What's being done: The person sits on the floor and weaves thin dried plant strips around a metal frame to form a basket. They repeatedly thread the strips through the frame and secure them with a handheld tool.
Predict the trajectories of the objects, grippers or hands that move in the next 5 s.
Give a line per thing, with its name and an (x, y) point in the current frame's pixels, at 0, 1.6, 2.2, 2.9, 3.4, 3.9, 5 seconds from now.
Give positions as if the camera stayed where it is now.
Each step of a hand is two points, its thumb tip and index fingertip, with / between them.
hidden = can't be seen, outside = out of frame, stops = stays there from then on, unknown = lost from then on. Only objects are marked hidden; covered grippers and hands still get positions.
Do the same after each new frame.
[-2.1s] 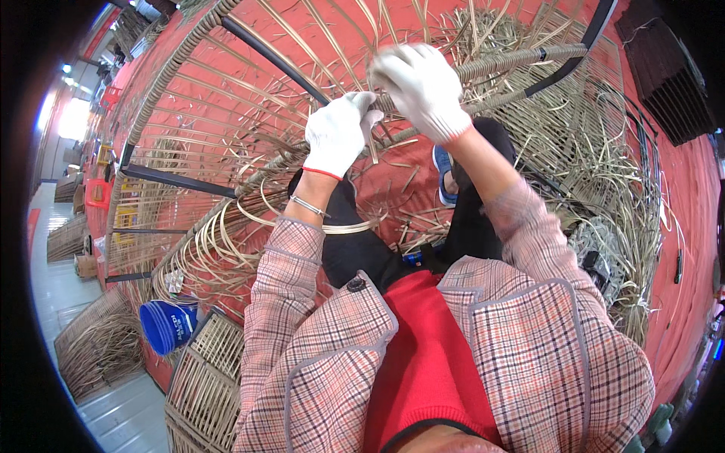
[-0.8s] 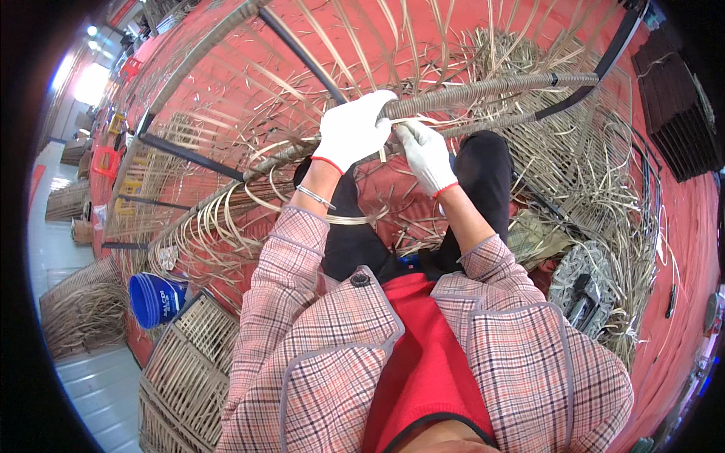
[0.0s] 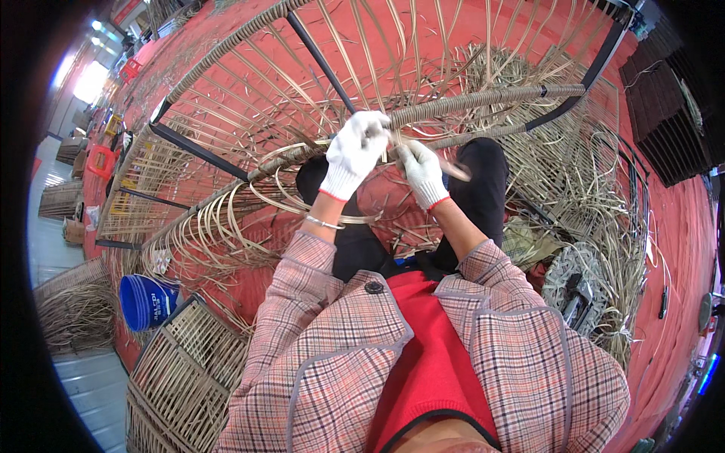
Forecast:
metal basket frame with woven strips: (353, 125) (349, 100) (350, 100) (353, 102) (356, 105) (356, 105) (360, 124)
dark handheld staple gun: (575, 302) (575, 302) (579, 290) (410, 150) (406, 139) (405, 140) (584, 245)
flat tan weaving strip: (436, 161) (454, 184) (472, 119) (474, 87) (460, 111) (465, 105) (432, 128)
left hand: (382, 139)/(383, 123) (389, 88)/(381, 84) (388, 82)/(379, 78) (390, 79)/(382, 75) (392, 80)/(383, 76) (393, 79)/(383, 75) (405, 129)/(396, 113)
right hand: (397, 146)/(391, 152) (495, 170)/(497, 145) (571, 297)/(579, 297) (409, 183)/(422, 140) (406, 171)/(420, 131) (409, 172)/(420, 133) (576, 259)/(585, 258)

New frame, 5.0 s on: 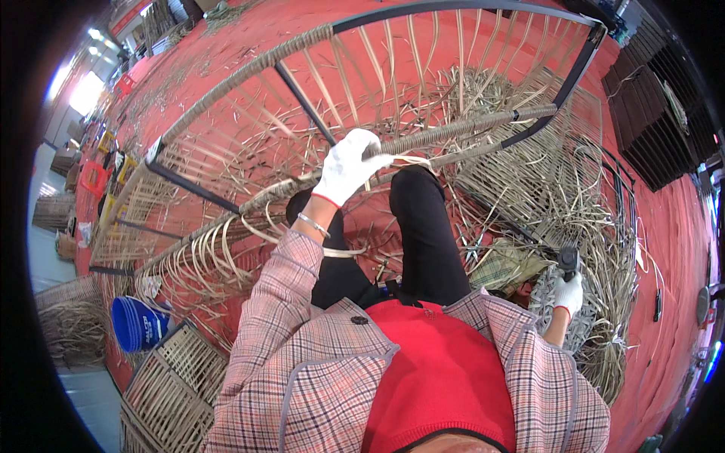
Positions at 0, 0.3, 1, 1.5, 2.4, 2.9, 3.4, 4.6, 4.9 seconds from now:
metal basket frame with woven strips: (340, 159) (344, 159) (346, 159) (321, 137) (334, 148) (306, 153) (320, 147) (354, 143) (356, 144)
dark handheld staple gun: (569, 263) (556, 291) (564, 297) stops
flat tan weaving strip: (410, 160) (419, 158) (368, 160) stops
long flat tan weaving strip: hidden hidden (354, 87) (354, 71) (359, 33) (434, 36) (417, 34) (383, 24) (380, 27)
left hand: (384, 162)/(374, 146) (379, 179)/(383, 134) (369, 170)/(370, 158) (340, 102)/(337, 71) (358, 51)/(344, 38) (389, 64)/(379, 63) (391, 63)/(386, 57) (393, 62)/(376, 37) (384, 63)/(381, 42)
right hand: (561, 277)/(571, 275) (547, 299)/(564, 299) (391, 138)/(385, 128) (356, 89)/(361, 81) (347, 28)/(361, 17) (399, 68)/(399, 56) (416, 67)/(421, 65) outside/(398, 5) (381, 12)/(394, 14)

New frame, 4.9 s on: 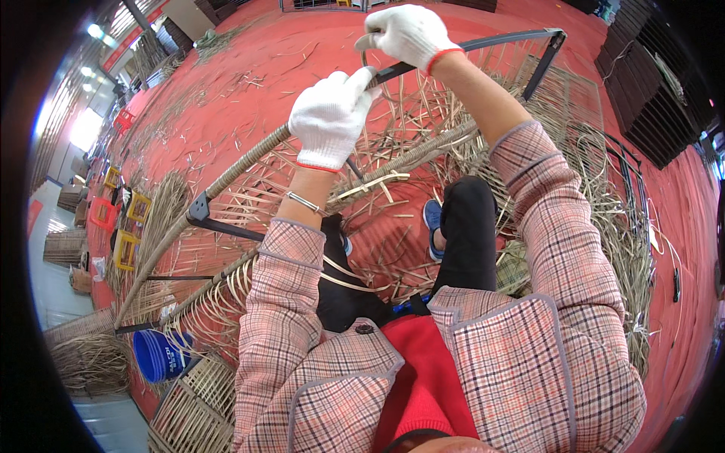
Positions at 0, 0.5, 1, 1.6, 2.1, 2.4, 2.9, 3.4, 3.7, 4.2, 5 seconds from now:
metal basket frame with woven strips: (357, 176) (376, 157) (366, 160) (363, 160) (354, 169) (357, 174) (355, 175) (356, 176) (361, 173) (356, 168) (355, 171)
long flat tan weaving strip: (365, 54) (451, 79) (489, 132) (517, 44) (447, 46) (434, 60) (366, 58) (450, 131) (483, 47) (455, 56) (382, 39)
left hand: (374, 91)/(368, 71) (387, 94)/(385, 75) (356, 88)/(355, 68) (356, 90)/(349, 75) (372, 94)/(368, 98) (373, 100)/(367, 83) (374, 95)/(370, 77) (375, 93)/(369, 75) (373, 86)/(363, 76) (363, 73)/(367, 88) (376, 90)/(375, 70)
right hand: (364, 39)/(377, 39) (495, 127)/(488, 122) (578, 215)/(579, 209) (420, 153)/(417, 131) (388, 122)/(389, 122) (418, 128)/(420, 129) (356, 41)/(373, 38) (624, 179)/(637, 181) (487, 178)/(486, 149) (374, 114)/(378, 107) (392, 41)/(409, 35)

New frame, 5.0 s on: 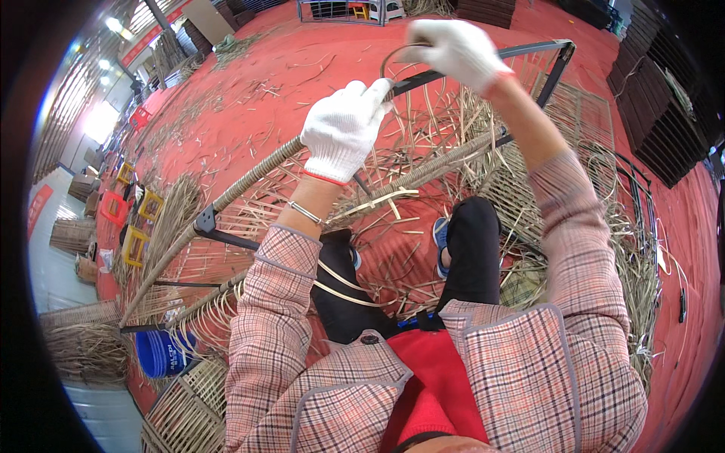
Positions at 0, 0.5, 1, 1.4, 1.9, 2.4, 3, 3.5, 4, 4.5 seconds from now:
metal basket frame with woven strips: (362, 187) (365, 186) (368, 181) (364, 180) (356, 172) (352, 182) (344, 171) (341, 165) (351, 168) (353, 170)
long flat tan weaving strip: (394, 53) (524, 107) (465, 38) (452, 47) (433, 56) (385, 110) (369, 112) (373, 132) (378, 138) (363, 150)
left hand: (387, 105)/(386, 85) (380, 107)/(378, 84) (377, 107)/(369, 88) (379, 108)/(371, 87) (383, 172)/(386, 150) (390, 146)/(383, 143) (394, 150)/(384, 155) (397, 154)/(387, 139) (407, 157)/(393, 146) (407, 160)/(395, 151)
right hand: (403, 56)/(421, 50) (623, 241)/(647, 221) (374, 128)/(383, 100) (372, 113)/(374, 103) (395, 160)/(397, 163) (392, 165)/(397, 165) (393, 173)/(393, 177) (387, 191)/(384, 191) (402, 208)/(403, 211) (397, 220)/(400, 222)

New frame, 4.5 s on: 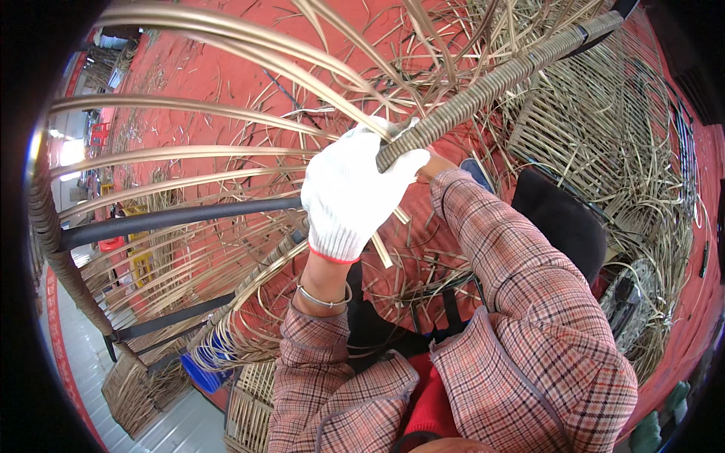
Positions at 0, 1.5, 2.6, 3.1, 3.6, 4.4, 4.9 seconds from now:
metal basket frame with woven strips: (317, 204) (312, 228) (323, 229) (314, 228) (324, 229) (330, 244) (321, 240)
long flat tan weaving strip: (334, 100) (295, 135) (317, 161) (316, 150) (314, 92) (317, 62) (289, 100)
thin brown binding strip: hidden hidden (438, 178) (440, 176) (434, 182) (513, 314) (520, 327)
left hand: (420, 153)/(391, 132) (400, 167)/(365, 139) (403, 187)/(369, 164) (397, 179)/(358, 152) (429, 177)/(355, 134) (397, 217)/(373, 193) (393, 200)/(381, 187)
right hand: (408, 168)/(411, 168) (404, 156)/(407, 163) (385, 161)/(394, 166) (395, 158)/(403, 179) (413, 187)/(421, 198) (353, 126)/(365, 110) (422, 196)/(424, 172)

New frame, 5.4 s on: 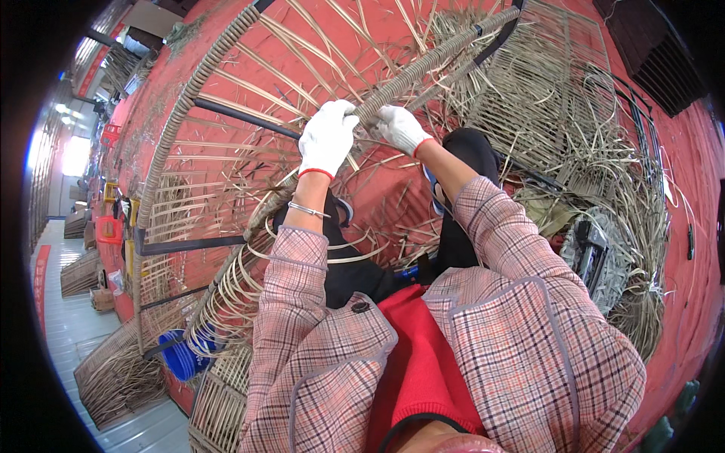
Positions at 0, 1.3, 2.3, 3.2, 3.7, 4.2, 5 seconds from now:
metal basket frame with woven strips: (312, 145) (316, 146) (315, 138) (311, 132) (310, 129) (311, 130) (316, 135)
dark handheld staple gun: (589, 254) (589, 254) (589, 254) (438, 153) (385, 146) (386, 147) (529, 172)
long flat tan weaving strip: (312, 68) (320, 66) (341, 56) (322, 43) (318, 35) (321, 37) (329, 35)
thin brown binding strip: (439, 204) (444, 234) (432, 226) (396, 219) (379, 212) (378, 212) (402, 213)
left hand: (354, 117)/(350, 108) (363, 128)/(360, 107) (359, 100)/(360, 101) (348, 85)/(347, 90) (346, 81)/(346, 85) (347, 82)/(349, 87) (353, 81)/(353, 83)
right hand: (373, 121)/(367, 118) (384, 142)/(383, 139) (574, 277)/(593, 269) (443, 182)/(446, 139) (414, 138)/(394, 135) (411, 139)/(393, 134) (525, 193)/(537, 174)

